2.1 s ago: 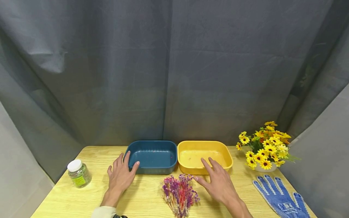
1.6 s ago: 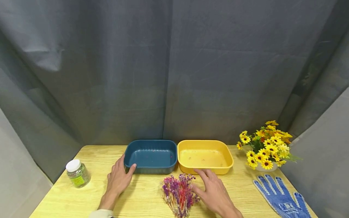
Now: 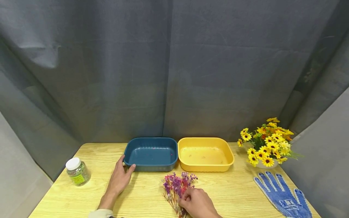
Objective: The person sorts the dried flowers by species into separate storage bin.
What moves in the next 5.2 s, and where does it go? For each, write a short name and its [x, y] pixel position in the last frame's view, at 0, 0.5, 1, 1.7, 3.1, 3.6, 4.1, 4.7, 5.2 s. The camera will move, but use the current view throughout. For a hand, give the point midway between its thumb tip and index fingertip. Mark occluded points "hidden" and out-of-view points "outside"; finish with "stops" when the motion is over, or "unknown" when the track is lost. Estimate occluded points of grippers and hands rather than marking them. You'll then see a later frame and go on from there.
purple dried flower sprig: [176, 185] [178, 184] [184, 182] [181, 182] [189, 157] [184, 152] [179, 147] [171, 150] [155, 155]
right hand: [185, 200] [186, 196] [187, 196] [186, 194] [188, 168] [188, 164] [185, 155] [180, 150] [184, 152]

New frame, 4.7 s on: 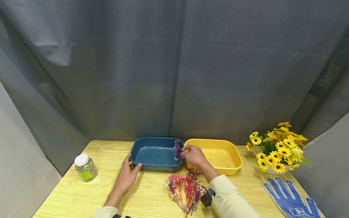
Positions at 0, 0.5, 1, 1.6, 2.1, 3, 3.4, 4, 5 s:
purple dried flower sprig: [177, 151] [161, 154] stops
right hand: [186, 151] [191, 153] [192, 165] [194, 176] [201, 189] [200, 198] [201, 198] [201, 196] [204, 192]

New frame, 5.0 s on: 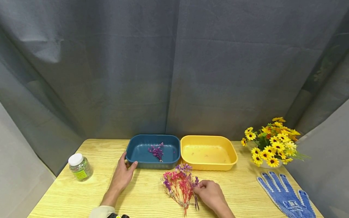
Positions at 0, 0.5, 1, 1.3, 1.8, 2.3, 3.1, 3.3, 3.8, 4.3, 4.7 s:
purple dried flower sprig: [190, 177] [193, 169] [191, 164] [189, 161] [183, 152] [175, 142] [160, 149] stops
right hand: [200, 188] [200, 180] [199, 176] [198, 172] [192, 163] [186, 151] [177, 145] [177, 146] [182, 152] [183, 163] [182, 173]

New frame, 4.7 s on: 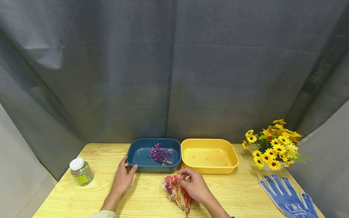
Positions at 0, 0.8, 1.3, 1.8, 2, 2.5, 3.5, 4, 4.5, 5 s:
small purple dried flower sprig: [168, 189] [170, 188] [170, 188] [172, 185] [173, 183] [174, 182] [178, 162] [176, 147] [165, 154] [165, 155]
right hand: [183, 176] [179, 193] [179, 195] [181, 192] [181, 189] [182, 188] [185, 169] [181, 155] [175, 150] [183, 153]

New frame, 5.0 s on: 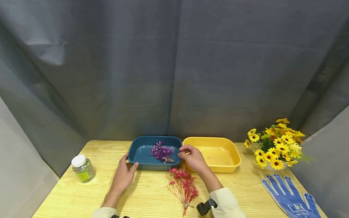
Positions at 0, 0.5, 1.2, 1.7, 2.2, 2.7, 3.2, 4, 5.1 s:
left hand: [139, 156] [137, 154] [148, 150] [159, 155] [170, 163] [181, 174] [187, 190] [193, 199] [189, 201]
right hand: [184, 151] [195, 158] [220, 158] [231, 156] [237, 158] unknown

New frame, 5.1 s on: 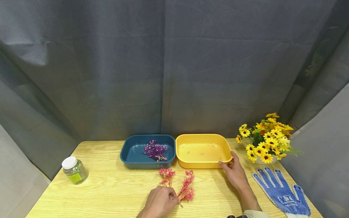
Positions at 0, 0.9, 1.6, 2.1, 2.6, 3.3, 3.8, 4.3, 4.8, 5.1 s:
pink dried flower sprig: [167, 177] [167, 175] [168, 179] [178, 178] [175, 166] [188, 162] [193, 151] [193, 141] [192, 150] [192, 151]
left hand: [181, 198] [181, 195] [179, 196] [174, 197] [174, 185] [182, 172] [192, 164] [194, 153] [193, 150] [192, 155]

